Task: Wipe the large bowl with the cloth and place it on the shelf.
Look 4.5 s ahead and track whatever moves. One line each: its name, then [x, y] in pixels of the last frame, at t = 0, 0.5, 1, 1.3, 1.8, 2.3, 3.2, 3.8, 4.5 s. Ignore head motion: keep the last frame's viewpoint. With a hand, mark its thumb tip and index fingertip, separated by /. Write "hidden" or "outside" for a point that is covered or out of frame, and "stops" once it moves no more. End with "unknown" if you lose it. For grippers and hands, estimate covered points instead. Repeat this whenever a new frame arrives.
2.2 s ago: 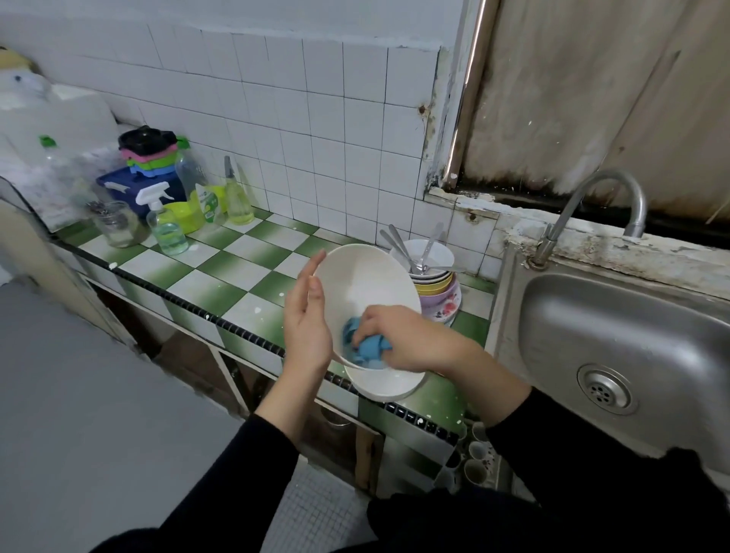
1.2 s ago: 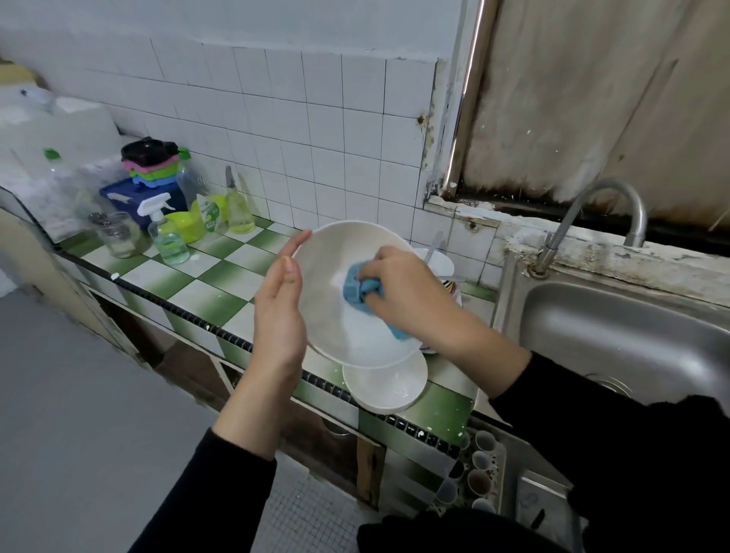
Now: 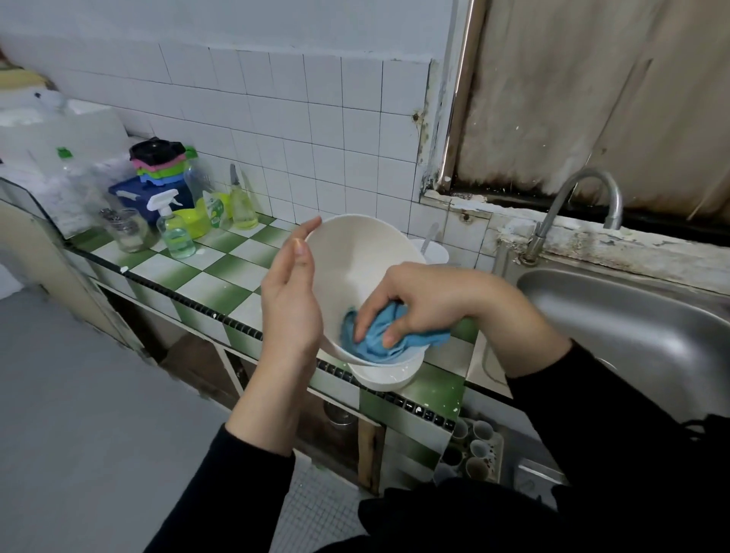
large white bowl: [360, 285] [380, 310] [358, 307] [372, 327] [351, 283] [364, 298] [332, 293] [366, 300] [327, 295]
blue cloth: [382, 334] [358, 292] [375, 363] [352, 286] [329, 328] [345, 266] [356, 339] [324, 286] [336, 352]
left hand: [293, 235]/[319, 216] [320, 260]/[338, 240] [293, 247]/[317, 232] [317, 256]/[336, 241] [273, 253]/[288, 231] [288, 261]/[300, 236] [257, 231]/[282, 216] [288, 250]/[309, 231] [253, 241]/[277, 228]
right hand: [385, 343]/[356, 334] [349, 276]/[344, 262] [379, 364]/[338, 356] [396, 284]/[349, 293] [305, 314]/[291, 276] [332, 256]/[340, 227] [359, 335]/[321, 331] [313, 267]/[318, 234] [340, 343]/[300, 346]

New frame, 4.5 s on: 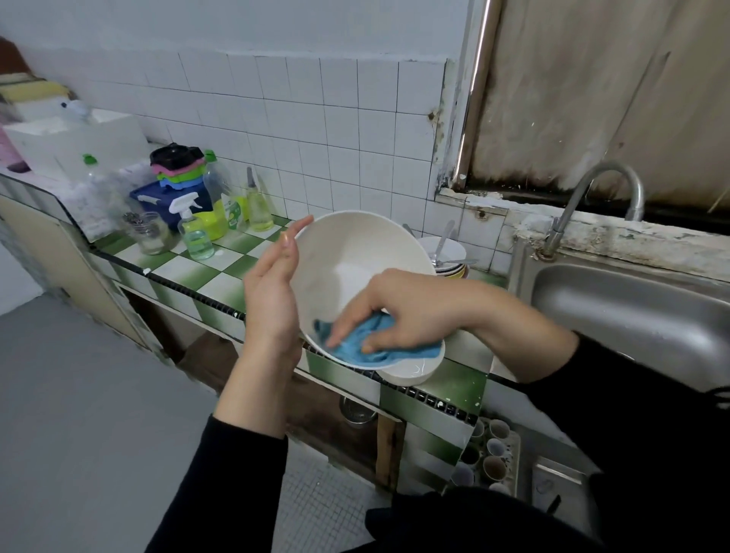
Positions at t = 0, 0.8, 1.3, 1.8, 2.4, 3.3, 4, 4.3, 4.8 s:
large white bowl: [363, 285] [408, 313] [416, 307] [378, 313] [390, 284] [426, 300] [402, 328] [396, 304] [391, 283]
blue cloth: [371, 341] [383, 296] [388, 335] [408, 333] [406, 337] [405, 268] [426, 274] [442, 226] [428, 231]
left hand: [293, 233]/[314, 221] [343, 246]/[366, 233] [348, 243]/[371, 233] [314, 245]/[340, 235] [315, 236]/[338, 224] [363, 254]/[378, 238] [378, 262]/[387, 248] [384, 271]/[377, 234] [356, 246]/[363, 233]
right hand: [375, 332]/[337, 335] [379, 302]/[351, 284] [370, 328]/[345, 304] [426, 324]/[383, 327] [397, 323]/[376, 313] [402, 253]/[420, 232] [438, 315]/[400, 276] [433, 254]/[426, 212] [414, 246]/[414, 207]

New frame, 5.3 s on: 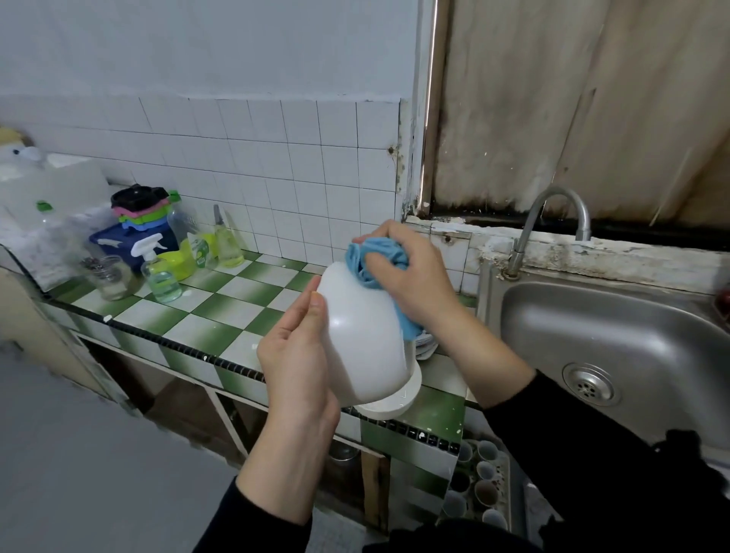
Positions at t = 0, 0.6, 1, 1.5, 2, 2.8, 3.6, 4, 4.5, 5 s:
large white bowl: [365, 333] [346, 315] [361, 313] [353, 287] [354, 292] [373, 306] [368, 336] [381, 326] [371, 332] [348, 325]
blue cloth: [379, 265] [341, 267] [364, 255] [413, 293] [398, 306] [451, 289] [378, 306] [405, 284] [377, 291] [380, 305]
left hand: [320, 295]/[321, 276] [320, 265]/[319, 239] [334, 267]/[335, 241] [302, 271]/[301, 253] [303, 275]/[303, 257] [305, 271]/[309, 253] [326, 288]/[331, 267] [340, 287]/[347, 269] [334, 295]/[338, 272] [310, 295]/[311, 276]
right hand: [361, 264]/[366, 263] [328, 267]/[312, 242] [347, 238]/[343, 229] [399, 283]/[414, 245] [381, 300]/[392, 254] [445, 250]/[429, 248] [355, 309]/[347, 282] [381, 274]/[367, 255] [349, 295]/[338, 271] [360, 298]/[355, 272]

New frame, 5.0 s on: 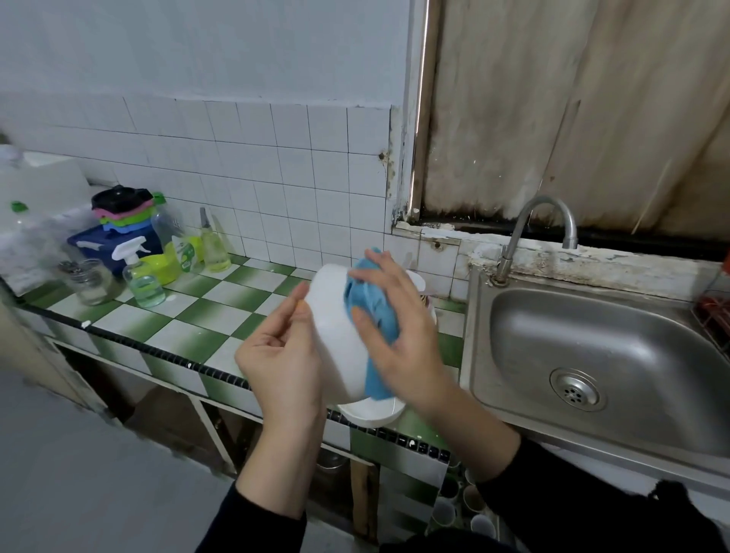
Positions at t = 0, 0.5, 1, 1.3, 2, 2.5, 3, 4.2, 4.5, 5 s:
large white bowl: [340, 334] [333, 309] [369, 317] [333, 302] [340, 331] [349, 343] [364, 348] [377, 349] [387, 332] [483, 311]
blue cloth: [373, 314] [380, 318] [404, 268] [355, 315] [396, 285] [422, 298] [419, 301] [347, 330] [364, 371] [499, 349]
left hand: [301, 303]/[302, 284] [270, 292]/[270, 276] [315, 291]/[320, 272] [283, 294]/[287, 278] [263, 291]/[285, 283] [279, 314]/[294, 302] [305, 318]/[302, 291] [320, 306]/[334, 284] [333, 292]/[351, 274] [431, 271]/[444, 259]
right hand: [353, 306]/[347, 280] [359, 333]/[351, 295] [393, 240]/[377, 234] [339, 345]/[329, 304] [377, 260]/[359, 236] [399, 255]/[384, 259] [415, 251]/[413, 263] [354, 339]/[336, 307] [360, 381]/[347, 355] [501, 356]/[477, 335]

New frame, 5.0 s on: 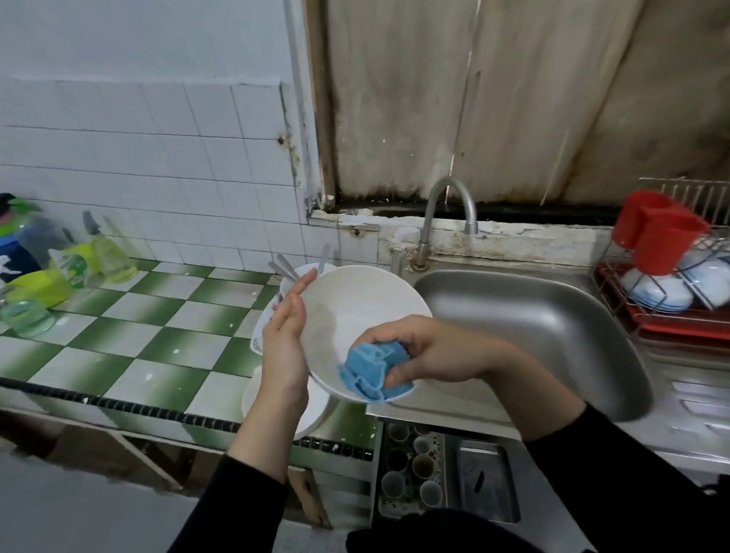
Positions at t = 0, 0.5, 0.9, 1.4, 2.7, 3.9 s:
large white bowl: [364, 326] [435, 295] [574, 284] outside outside outside
blue cloth: [375, 371] [591, 276] outside outside outside outside
left hand: [301, 289]/[318, 272] [379, 269]/[387, 253] [519, 251]/[529, 235] [688, 263]/[701, 283] outside outside
right hand: [377, 379]/[352, 358] [600, 269]/[608, 250] [715, 317]/outside outside outside outside

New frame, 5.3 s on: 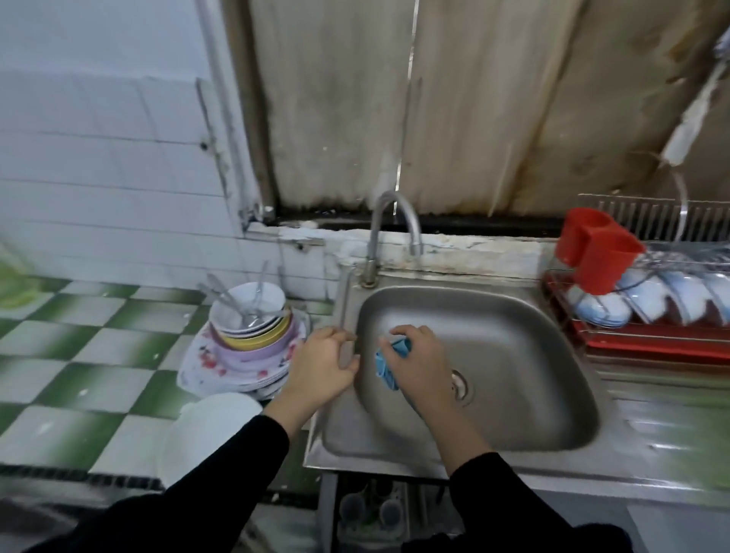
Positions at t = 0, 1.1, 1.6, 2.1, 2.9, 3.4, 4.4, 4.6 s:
blue cloth: [390, 360] [288, 434] [286, 424] [362, 361] [506, 378] [533, 383] [546, 365] [536, 362]
smaller white bowl: [205, 436] [209, 436] [201, 418] [281, 346] [456, 351] [489, 348] [538, 316] [532, 306]
left hand: [356, 358]/[352, 338] [229, 492]/[194, 405] [222, 468]/[181, 385] [306, 400]/[257, 315] [450, 404]/[434, 325] [459, 401]/[482, 324] [505, 357]/[525, 290] [508, 306]/[506, 268]
right hand: [380, 340]/[388, 335] [262, 460]/[235, 382] [251, 444]/[238, 384] [331, 374]/[299, 309] [475, 378]/[454, 321] [504, 380]/[491, 305] [518, 354]/[531, 287] [511, 347]/[522, 281]

